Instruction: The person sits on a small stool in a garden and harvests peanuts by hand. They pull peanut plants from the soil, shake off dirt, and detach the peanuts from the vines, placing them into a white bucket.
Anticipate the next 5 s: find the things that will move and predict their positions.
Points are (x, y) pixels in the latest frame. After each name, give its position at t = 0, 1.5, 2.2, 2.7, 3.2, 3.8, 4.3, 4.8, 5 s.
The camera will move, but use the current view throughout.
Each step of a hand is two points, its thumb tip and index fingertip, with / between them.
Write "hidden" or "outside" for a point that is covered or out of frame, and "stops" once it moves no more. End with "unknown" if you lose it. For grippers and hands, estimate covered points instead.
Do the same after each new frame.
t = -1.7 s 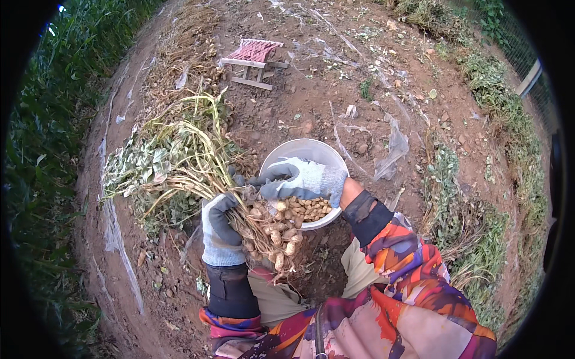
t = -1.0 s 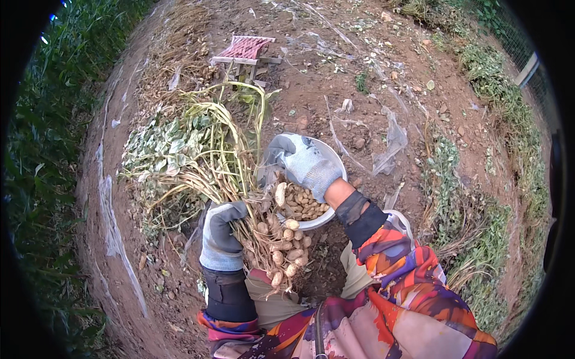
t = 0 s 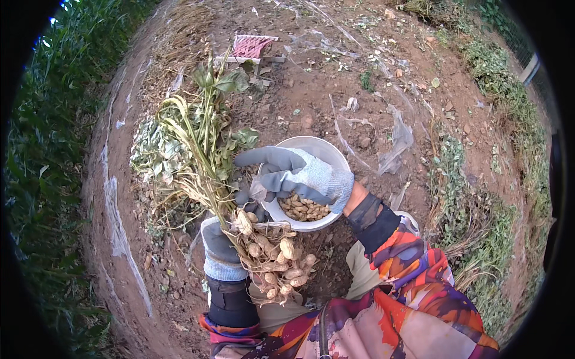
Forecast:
bunch of peanut plants: (214, 188) (192, 196) (178, 201) (208, 192) (166, 206) (193, 190) (216, 166) (192, 185) (174, 193)
scrap of clear plastic film: (259, 188) (252, 182) (236, 199) hidden hidden hidden (260, 155) (243, 155) (223, 162)
left hand: (220, 224)/(238, 194) (218, 197)/(215, 181) (192, 204)/(202, 190) (227, 206)/(242, 177) (185, 195)/(193, 183) (217, 189)/(221, 176) (216, 185)/(224, 159) (220, 168)/(224, 157) (201, 172)/(206, 159)
right hand: (273, 175)/(245, 159) (286, 148)/(283, 149) (265, 193)/(255, 169) (251, 196)/(245, 196) (260, 182)/(238, 182) (262, 184)/(248, 179) (270, 173)/(258, 171) (258, 166)/(261, 163) (243, 159)/(253, 153)

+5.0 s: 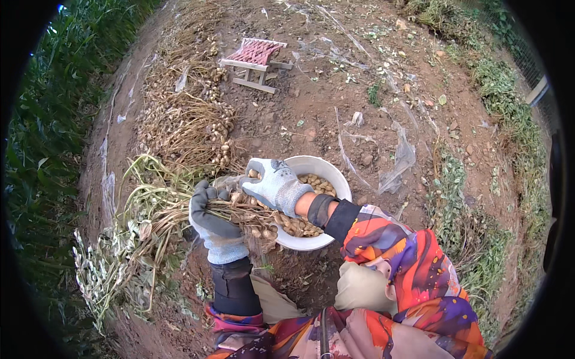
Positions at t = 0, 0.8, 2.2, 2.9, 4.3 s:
bunch of peanut plants: (175, 212) (180, 199) (160, 226) (174, 217) (175, 215)
scrap of clear plastic film: (226, 182) (247, 176) (191, 192) (210, 172) hidden
left hand: (204, 193)/(208, 178) (218, 180)/(226, 168) (168, 206)/(171, 191) (176, 198)/(188, 175) (208, 180)/(203, 174)
right hand: (247, 180)/(257, 173) (274, 174)/(271, 176) (286, 214)/(278, 179) (267, 213)/(254, 195) (295, 210)/(294, 198)

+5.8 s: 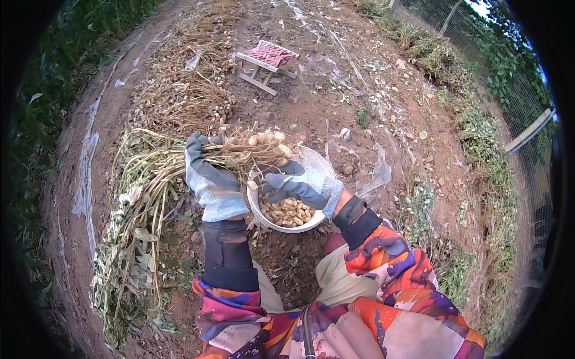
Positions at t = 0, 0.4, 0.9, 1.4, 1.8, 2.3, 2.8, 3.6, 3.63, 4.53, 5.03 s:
bunch of peanut plants: (175, 166) (179, 169) (173, 170) (171, 170) (169, 171) (173, 170) (150, 176) (165, 176) (168, 175) (147, 180) (150, 175)
left hand: (192, 141)/(197, 132) (197, 147)/(200, 138) (186, 148)/(190, 141) (182, 151)/(188, 140) (187, 148)/(189, 140) (202, 145)/(205, 140) (165, 157)/(168, 146) (185, 152)/(186, 143) (188, 151)/(189, 142) (158, 158)/(165, 146) (172, 153)/(180, 144)
right hand: (271, 185)/(262, 167) (271, 184)/(256, 178) (274, 162)/(267, 156) (262, 172)/(247, 159) (248, 202)/(243, 198) (270, 203)/(268, 195) (280, 210)/(279, 187) (254, 186)/(256, 204) (251, 190)/(253, 207) (283, 183)/(284, 171) (264, 205)/(261, 186)

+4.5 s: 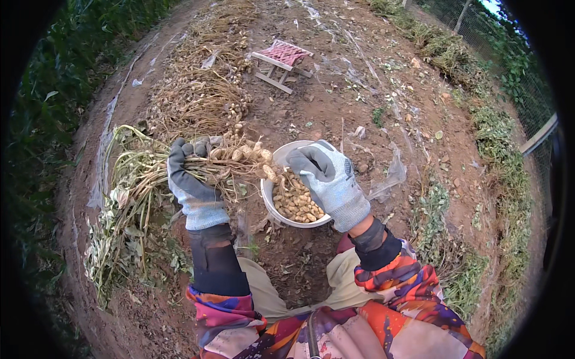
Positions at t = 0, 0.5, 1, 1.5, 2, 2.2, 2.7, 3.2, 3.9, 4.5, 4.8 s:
bunch of peanut plants: (162, 171) (164, 165) (181, 129) (189, 132) (179, 149) (176, 154) (178, 156) (186, 152) (181, 152) (185, 154) (188, 155)
scrap of clear plastic film: (212, 142) (214, 144) (238, 136) (243, 132) hidden hidden hidden (237, 141) (229, 140) (236, 143) (243, 142)
left hand: (173, 149)/(180, 139) (186, 145)/(194, 137) (203, 133)/(222, 128) (206, 133)/(219, 126) (211, 140)/(216, 131) (209, 142)/(214, 134) (201, 143)/(211, 134) (213, 138)/(222, 130) (204, 142)/(211, 131) (202, 144)/(211, 132) (215, 146)/(222, 132)
right hand: (291, 174)/(293, 162) (273, 196)/(271, 177) (301, 211)/(286, 205) (255, 188)/(263, 163) (250, 185)/(268, 169) (248, 184)/(266, 170) (266, 158)/(264, 167) (274, 155)/(280, 159) (292, 163)/(288, 161) (275, 173)/(270, 169) (287, 152)/(282, 151)

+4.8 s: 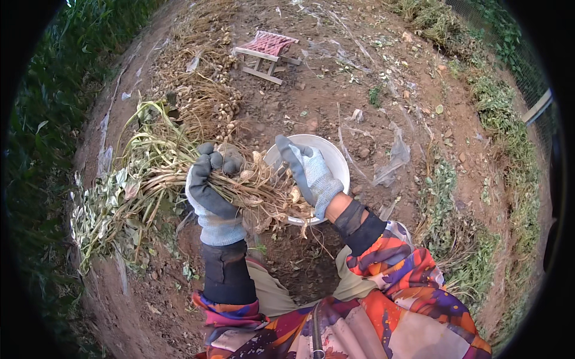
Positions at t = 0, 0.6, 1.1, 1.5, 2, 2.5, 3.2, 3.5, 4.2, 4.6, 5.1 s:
bunch of peanut plants: (175, 175) (163, 188) (165, 180) (161, 185) (155, 188) (158, 185) (179, 165) (178, 170) (173, 168) (185, 164) (181, 165)
scrap of clear plastic film: (230, 153) (200, 156) (214, 156) (199, 153) (185, 155) (194, 151) (224, 129) (232, 140) (227, 144) (231, 127) (244, 155)
left hand: (201, 162)/(207, 145) (161, 177)/(170, 157) (183, 165)/(193, 150) (164, 173)/(171, 153) (147, 183)/(152, 163) (154, 179)/(155, 158) (207, 166)/(216, 158) (211, 173)/(213, 163) (194, 180)/(197, 169) (214, 174)/(230, 175) (206, 176)/(208, 161)
right hand: (279, 155)/(275, 152) (297, 163)/(294, 150) (288, 193)/(280, 182) (277, 189)/(276, 184) (273, 180)/(286, 168) (261, 200)/(252, 188) (259, 174)/(258, 169) (269, 150)/(275, 147) (305, 136)/(308, 128) (255, 200)/(269, 184) (269, 186)/(274, 175)

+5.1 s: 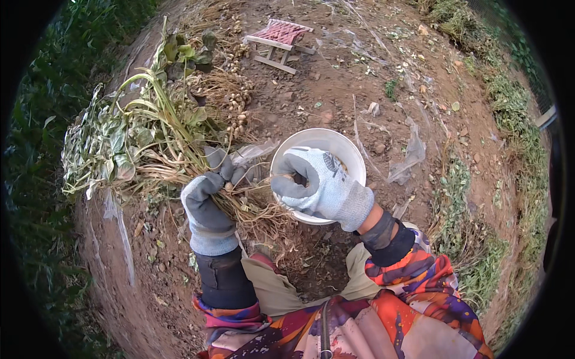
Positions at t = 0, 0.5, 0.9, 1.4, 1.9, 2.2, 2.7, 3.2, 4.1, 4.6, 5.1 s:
bunch of peanut plants: (184, 163) (171, 170) (176, 165) (167, 172) (183, 172) (187, 171) (202, 164) (194, 163) (195, 154) (216, 150) (216, 156)
scrap of clear plastic film: (253, 153) (235, 161) (252, 167) (219, 204) (254, 179) (255, 169) (277, 161) (268, 154) (272, 154) hidden hidden
left hand: (211, 176)/(213, 159) (177, 194)/(180, 151) (182, 190)/(201, 147) (161, 203)/(167, 201) (189, 182)/(198, 182) (180, 181)/(198, 149) (233, 173)/(238, 172) (221, 171)/(221, 166) (227, 163)/(245, 149) (246, 169)/(258, 161) (260, 176)/(259, 156)
right hand: (280, 188)/(286, 175) (271, 206)/(252, 177) (300, 186)/(298, 175) (253, 202)/(242, 185) (260, 199)/(252, 184) (263, 196)/(249, 189) (293, 173)/(289, 157) (296, 157)/(292, 154) (305, 151)/(302, 136) (287, 176)/(287, 173) (284, 181)/(275, 162)

